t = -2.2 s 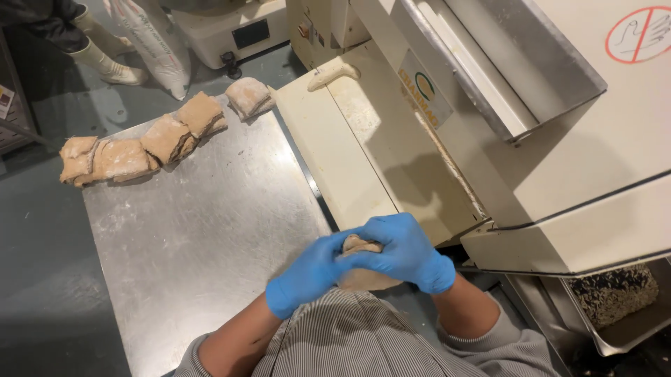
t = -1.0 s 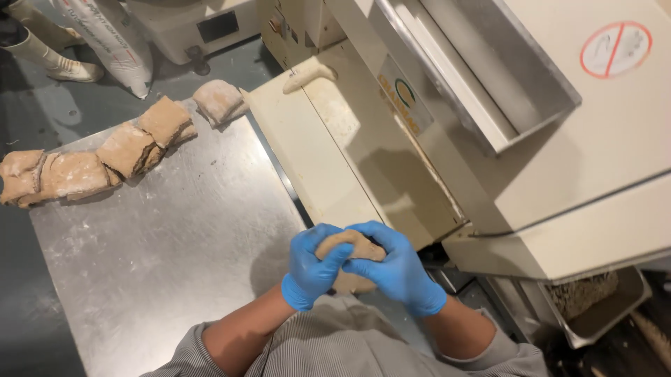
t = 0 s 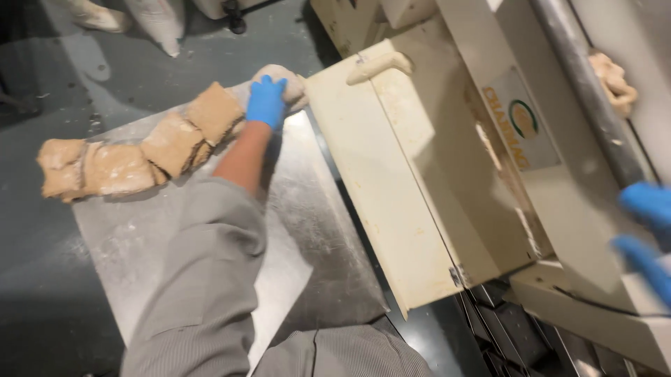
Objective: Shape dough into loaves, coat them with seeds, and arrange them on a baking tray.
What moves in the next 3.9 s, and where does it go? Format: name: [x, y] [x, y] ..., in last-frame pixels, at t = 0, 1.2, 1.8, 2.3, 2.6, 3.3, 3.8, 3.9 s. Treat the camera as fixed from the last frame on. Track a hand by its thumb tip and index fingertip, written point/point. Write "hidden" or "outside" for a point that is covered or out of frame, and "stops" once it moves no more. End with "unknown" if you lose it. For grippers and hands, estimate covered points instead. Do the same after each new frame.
floured brown dough piece: [279, 86] outside [459, 371] [468, 280] [437, 296] [456, 244] [567, 156] [567, 156]
brown dough piece / loaf: [213, 112] [213, 112] [213, 112] [213, 112] [213, 112] [213, 112] [182, 113] [185, 108]
left hand: [282, 100]/[283, 78] [339, 280]/[347, 262] [427, 290]/[448, 264] [439, 272]/[432, 250] [426, 260]/[426, 236] [314, 205]/[312, 172] [185, 145]/[179, 115] [183, 138]/[179, 120]

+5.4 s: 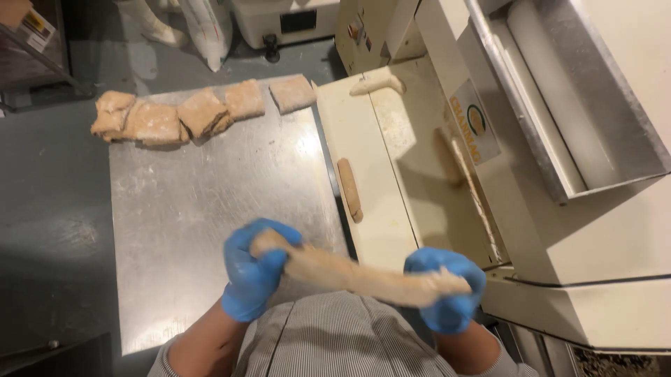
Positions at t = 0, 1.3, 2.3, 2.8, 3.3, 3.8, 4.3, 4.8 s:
brown dough piece / loaf: [451, 157] [451, 157] [451, 157] [451, 157] [334, 175] [292, 232] [309, 299] [297, 288]
brown dough piece / loaf: [356, 278] [375, 211] [388, 74] [477, 79] stops
left hand: [281, 248]/[292, 233] [372, 225]/[354, 197] [239, 283]/[235, 266] [251, 284]/[250, 271] [245, 275]/[245, 264] [256, 198]/[234, 192] [311, 311]/[312, 281] [309, 332]/[314, 304]
right hand: [365, 234]/[360, 225] [390, 216]/[384, 205] [402, 65]/[396, 65] [363, 165]/[359, 154] [326, 182]/[339, 176] [302, 181]/[313, 173] [314, 307]/[316, 274] [313, 296]/[322, 261]

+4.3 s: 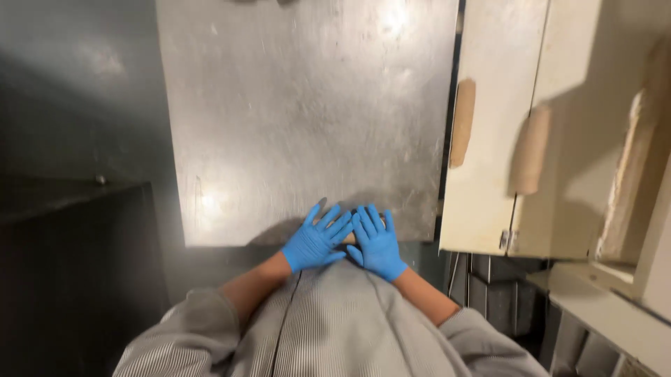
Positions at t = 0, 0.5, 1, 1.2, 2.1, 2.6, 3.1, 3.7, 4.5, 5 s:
brown dough piece / loaf: [349, 232] [337, 218] [333, 210] [343, 220] [316, 214] [423, 253] [500, 329] outside outside outside
left hand: [345, 242]/[353, 214] [338, 258]/[348, 234] [328, 233]/[331, 189] [328, 258]/[340, 222] [317, 204]/[322, 199] [395, 257]/[404, 263] [464, 333]/[474, 341] outside outside outside
right hand: [349, 238]/[358, 207] [350, 227]/[367, 195] [336, 198]/[358, 159] [348, 238]/[360, 193] [467, 281]/[479, 261] outside outside outside outside outside

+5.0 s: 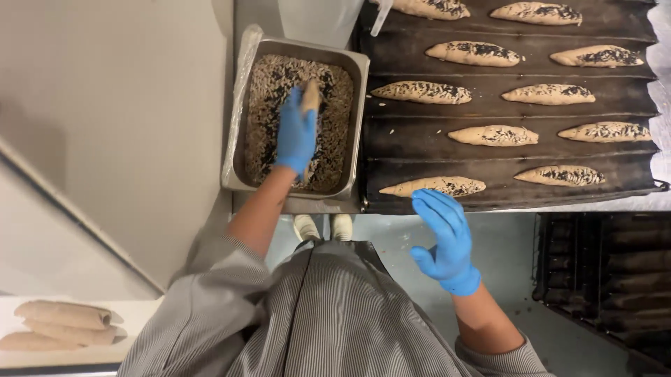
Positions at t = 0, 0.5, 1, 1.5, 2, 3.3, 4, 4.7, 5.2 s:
brown dough piece / loaf: [307, 115] [474, 120] outside outside hidden hidden hidden hidden hidden
brown dough piece / loaf: [63, 313] hidden hidden hidden hidden outside outside outside outside
left hand: [307, 106]/[298, 103] [459, 81]/[484, 106] [519, 10]/outside outside [443, 186]/[429, 169] outside outside outside outside
right hand: [407, 247]/[417, 202] [494, 132]/[530, 76] outside outside [470, 60]/[467, 57] [122, 360]/[122, 338] outside outside outside

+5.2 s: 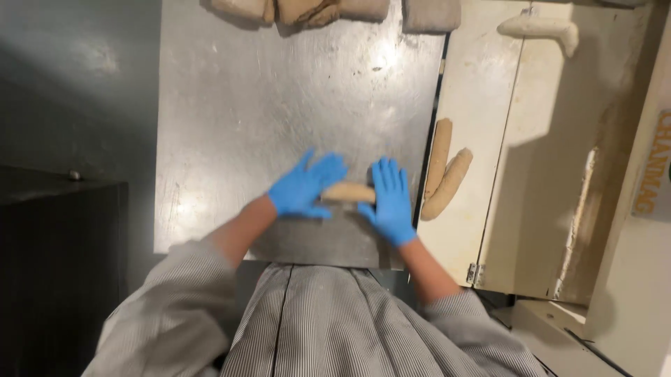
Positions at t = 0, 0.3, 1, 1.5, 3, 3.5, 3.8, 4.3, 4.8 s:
brown dough piece / loaf: [348, 193] [351, 203] [366, 254] hidden outside outside outside outside outside
left hand: [330, 216]/[344, 168] [326, 235]/[346, 204] [376, 237]/[391, 254] unknown
right hand: [357, 202]/[376, 164] [350, 222]/[361, 181] outside outside outside outside outside outside outside

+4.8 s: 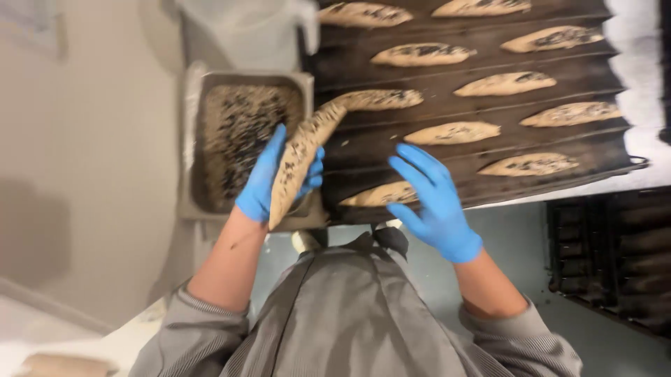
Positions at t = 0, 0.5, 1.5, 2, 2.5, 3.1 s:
brown dough piece / loaf: outside outside outside outside outside [446, 23]
brown dough piece / loaf: [301, 159] [545, 70] outside outside outside outside
dark grooved baking tray: [472, 94] [472, 94] [472, 94] [496, 82] [514, 89] [492, 97]
left hand: [282, 126]/[316, 142] [561, 37]/[547, 73] outside outside unknown
right hand: [389, 204]/[399, 157] [585, 70]/[587, 37] [648, 23]/outside [508, 196]/[491, 213] [548, 196]/[530, 194] [562, 191]/[548, 187]

